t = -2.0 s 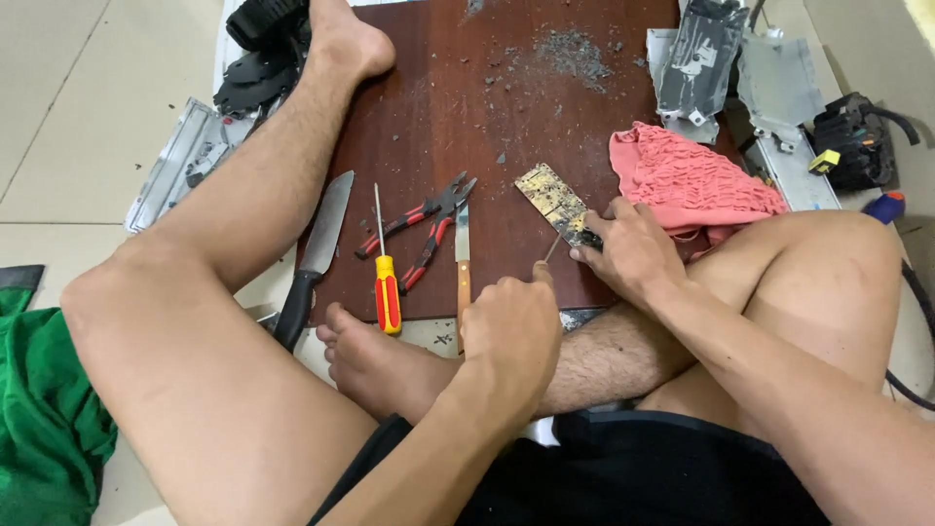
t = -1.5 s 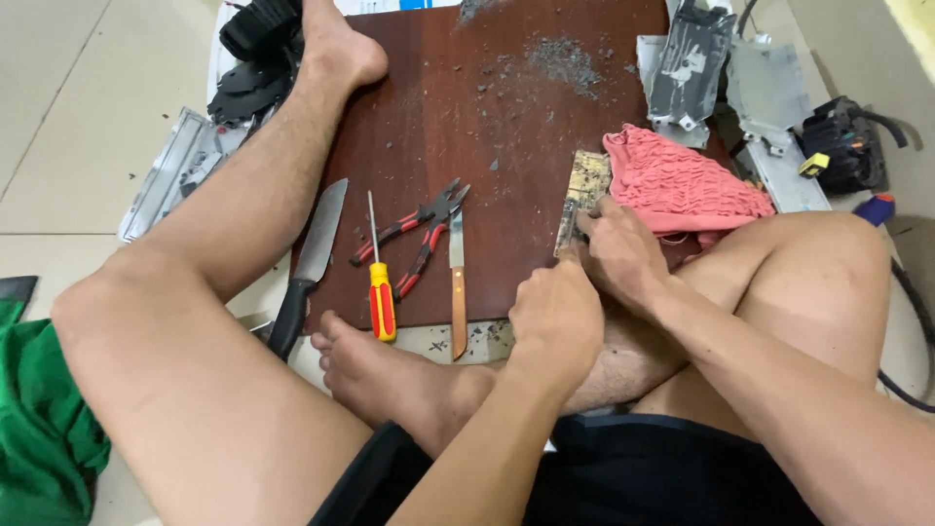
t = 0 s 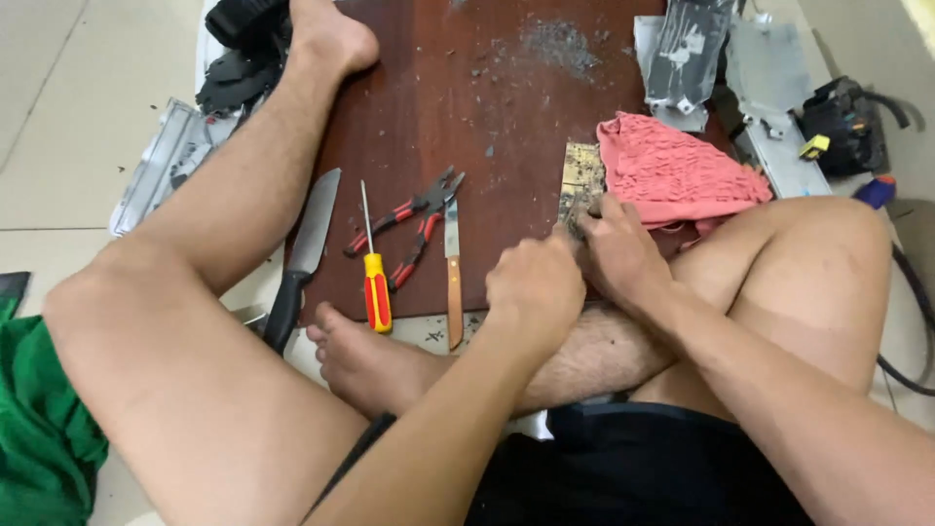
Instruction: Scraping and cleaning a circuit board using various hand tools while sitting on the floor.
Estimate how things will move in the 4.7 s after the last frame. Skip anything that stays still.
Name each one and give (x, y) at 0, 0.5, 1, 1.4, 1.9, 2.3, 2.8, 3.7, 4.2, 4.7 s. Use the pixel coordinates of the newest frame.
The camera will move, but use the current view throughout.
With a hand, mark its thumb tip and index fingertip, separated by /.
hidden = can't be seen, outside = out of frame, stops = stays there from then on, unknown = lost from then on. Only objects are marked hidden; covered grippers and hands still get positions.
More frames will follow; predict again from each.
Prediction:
gold circuit board: (581, 193) (580, 205) (577, 206) (571, 208) (581, 206) (590, 202) (604, 199) (581, 202) (567, 210) (553, 230)
blue-handled screwdriver: (558, 246) (555, 249) (553, 248) (539, 206) (554, 247) (566, 250) (557, 246) (540, 239) (530, 247) (529, 267)
pink ruffled cloth: (672, 174) (672, 174) (672, 174) (672, 174) (672, 174) (672, 174) (672, 174) (672, 174) (661, 176) (634, 170)
left hand: (557, 269)/(550, 240) (558, 303)/(544, 262) (549, 282)/(548, 257) (549, 256)/(529, 222) (543, 285)/(542, 258) (571, 285)/(563, 249) (601, 235)/(583, 246) (521, 272)/(537, 249) (499, 273)/(514, 261) (505, 286)/(530, 271)
right hand: (577, 256)/(580, 229) (563, 264)/(575, 231) (566, 261)/(572, 228) (565, 271)/(574, 250) (572, 262)/(578, 229) (573, 257)/(582, 227) (598, 247)/(594, 224) (579, 249)/(618, 226) (582, 263)/(603, 235) (607, 262)/(590, 227)

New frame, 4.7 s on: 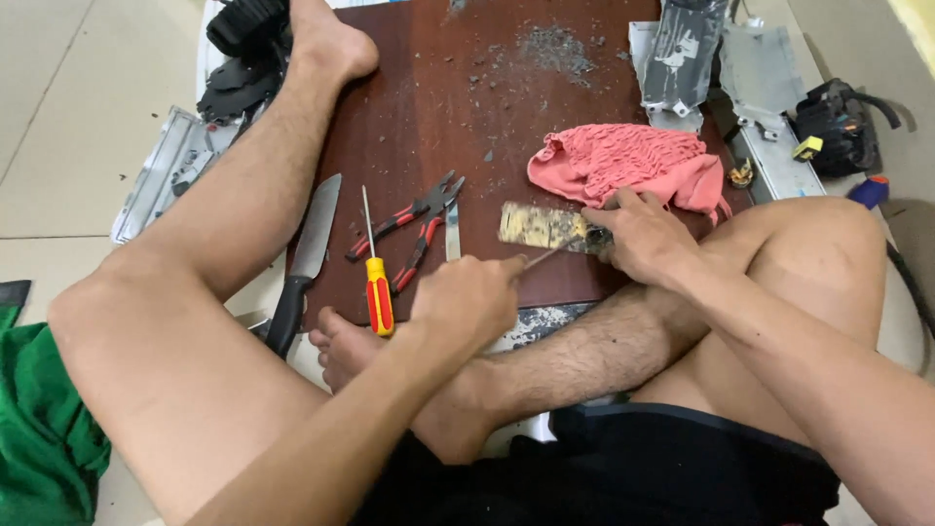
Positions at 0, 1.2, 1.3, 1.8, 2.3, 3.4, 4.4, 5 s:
gold circuit board: (552, 228) (570, 255) (568, 255) (560, 245) (555, 242) (563, 214) (574, 207) (571, 207)
blue-handled screwdriver: (529, 264) (538, 307) (537, 308) (525, 292) (513, 303) (537, 259) (542, 250) (495, 253)
pink ruffled cloth: (631, 167) (626, 163) (626, 163) (626, 163) (626, 163) (642, 182) (656, 177) (656, 177)
left hand: (506, 284)/(530, 268) (526, 328)/(536, 309) (522, 328)/(532, 306) (498, 312)/(520, 325) (496, 316)/(514, 331) (521, 301)/(529, 289) (528, 293)/(531, 258) (496, 262)/(493, 248)
right hand: (606, 258)/(589, 225) (602, 274)/(602, 223) (601, 272)/(602, 220) (586, 259)/(601, 218) (585, 256)/(604, 227) (558, 252)/(596, 220) (568, 250)/(609, 214) (565, 233)/(605, 215)

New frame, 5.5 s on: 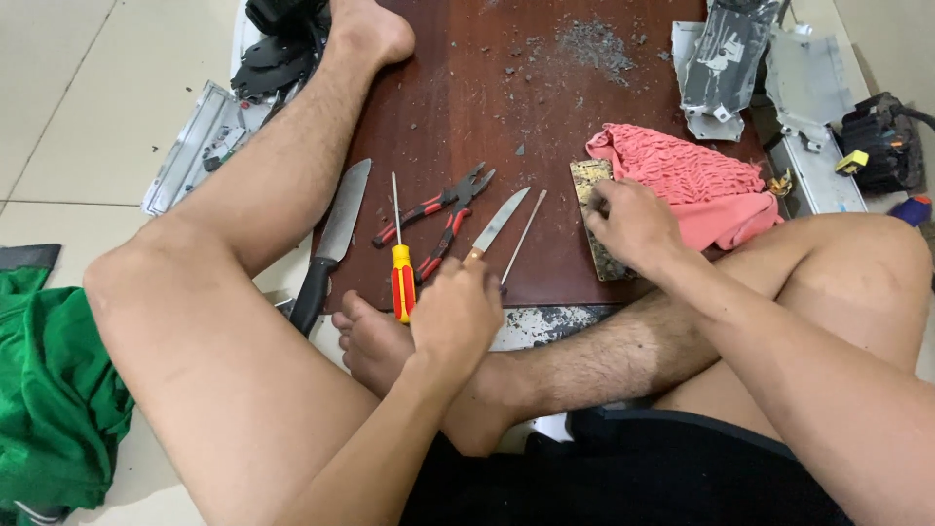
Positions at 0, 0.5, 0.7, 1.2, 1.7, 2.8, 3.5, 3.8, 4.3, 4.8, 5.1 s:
gold circuit board: (598, 215) (600, 222) (604, 223) (608, 208) (612, 216) (616, 219) (615, 220) (614, 211) (604, 218) stops
yellow and red screwdriver: (400, 251) (387, 247) (357, 225) (370, 253) (369, 234) stops
red and black pliers: (446, 213) (446, 213) (446, 213) (447, 208) (463, 208) (549, 228) (574, 278) (573, 271) (583, 247) (453, 236) (428, 242)
left hand: (492, 284)/(481, 277) (396, 260)/(376, 244) (385, 238)/(358, 220) (449, 236)/(410, 218) (445, 226)/(431, 226) (548, 225)/(530, 216) (588, 282)/(586, 295) (584, 280)/(570, 287) (543, 281)/(547, 251) (462, 259)/(434, 224) (414, 244)/(413, 224)
right hand: (593, 219)/(593, 213) (596, 226)/(598, 218) (611, 231)/(618, 217) (597, 248)/(600, 216) (608, 277)/(625, 239) (614, 280)/(628, 244) (616, 273)/(631, 248) (616, 262)/(629, 234) (712, 194)/(641, 197) (554, 217)/(540, 212) (523, 229)/(518, 222)

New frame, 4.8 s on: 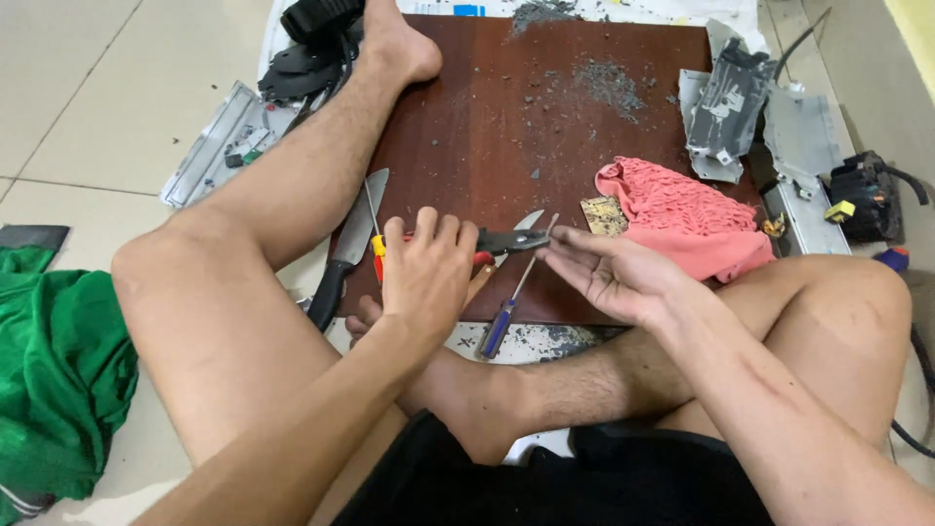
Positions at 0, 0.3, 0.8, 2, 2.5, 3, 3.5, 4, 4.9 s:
gold circuit board: (606, 219) (606, 219) (606, 219) (606, 219) (606, 219) (606, 219) (606, 219) (632, 242) (643, 236)
red and black pliers: (479, 244) (458, 247) (439, 257) (378, 241) (399, 253) (403, 241) (451, 227) stops
small wooden-handled knife: (492, 266) (492, 266) (492, 266) (492, 266) (492, 266) (492, 266) (492, 266) (506, 265) (531, 287)
pink ruffled cloth: (684, 216) (684, 216) (684, 216) (684, 216) (684, 216) (696, 223) (702, 210) (710, 208) (710, 208)
left hand: (483, 267)/(460, 231) (441, 249)/(442, 230) (419, 269)/(426, 244) (384, 266)/(373, 247) (396, 272)/(386, 263) (403, 265)/(382, 253) (461, 236)/(424, 219) (496, 284)/(483, 273) (566, 270)/(537, 279)
right hand: (574, 235)/(559, 229) (541, 244)/(536, 237) (531, 236)/(528, 238) (399, 134)/(404, 138) (504, 203)/(511, 195) (667, 254)/(660, 260) (662, 245)/(687, 227) (622, 290)/(636, 255) (621, 282)/(631, 248)

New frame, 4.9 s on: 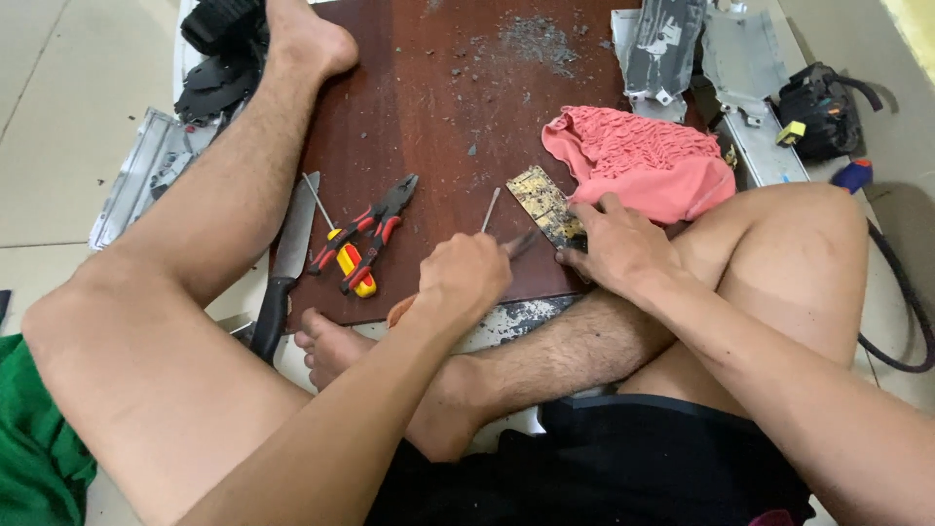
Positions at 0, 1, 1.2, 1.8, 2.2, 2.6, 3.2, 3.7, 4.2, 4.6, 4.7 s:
gold circuit board: (548, 209) (545, 212) (545, 213) (546, 212) (544, 212) (543, 212) (541, 212) (541, 211) (541, 211) (543, 224) (544, 228)
small wooden-handled knife: (460, 279) (468, 283) (455, 282) (453, 276) (455, 275) (461, 289) (458, 272) (453, 261) (451, 273) (442, 237) (443, 250)
left hand: (503, 253)/(480, 266) (513, 260)/(496, 269) (504, 255)/(497, 259) (528, 244)/(504, 256) (529, 246)/(511, 259) (532, 247)/(509, 262) (511, 248)/(511, 264) (506, 241)/(506, 255) (524, 238)/(499, 250) (524, 243)/(504, 246) (527, 247)/(507, 257)
right hand: (564, 255)/(572, 218) (575, 261)/(572, 215) (575, 262)/(570, 215) (573, 263)/(570, 216) (573, 263)/(568, 219) (571, 264)/(567, 217) (577, 262)/(567, 222) (572, 263)/(569, 220) (569, 263)/(568, 219) (581, 271)/(563, 223) (581, 271)/(559, 224)

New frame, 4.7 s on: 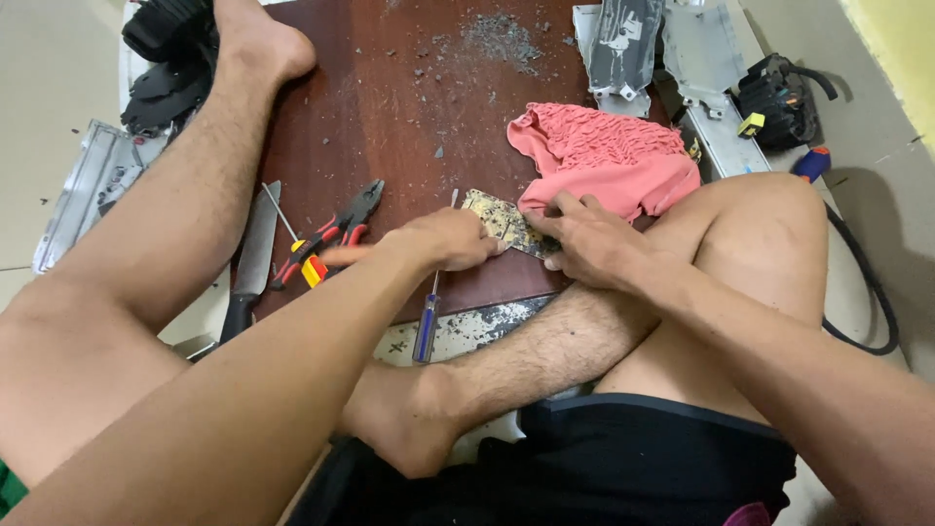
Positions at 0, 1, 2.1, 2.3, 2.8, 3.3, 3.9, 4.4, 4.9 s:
red and black pliers: (336, 232) (336, 232) (336, 232) (336, 232) (336, 232) (336, 232) (347, 221) (443, 266) (423, 227)
small wooden-handled knife: (412, 251) (410, 255) (433, 291) (426, 296) (438, 301) (447, 291) stops
left hand: (497, 245)/(477, 256) (502, 254)/(481, 264) (497, 254)/(473, 262) (493, 254)/(479, 267) (499, 254)/(489, 272) (467, 240)/(461, 250) (341, 229)/(333, 215) (461, 292)/(420, 269) (411, 232)/(401, 227)
right hand: (552, 268)/(529, 221) (555, 266)/(522, 228) (532, 249)/(531, 230) (538, 249)/(550, 208) (542, 248)/(552, 213) (518, 245)/(524, 227) (521, 242)/(524, 229) (528, 236)/(533, 225) (522, 245)/(532, 225)

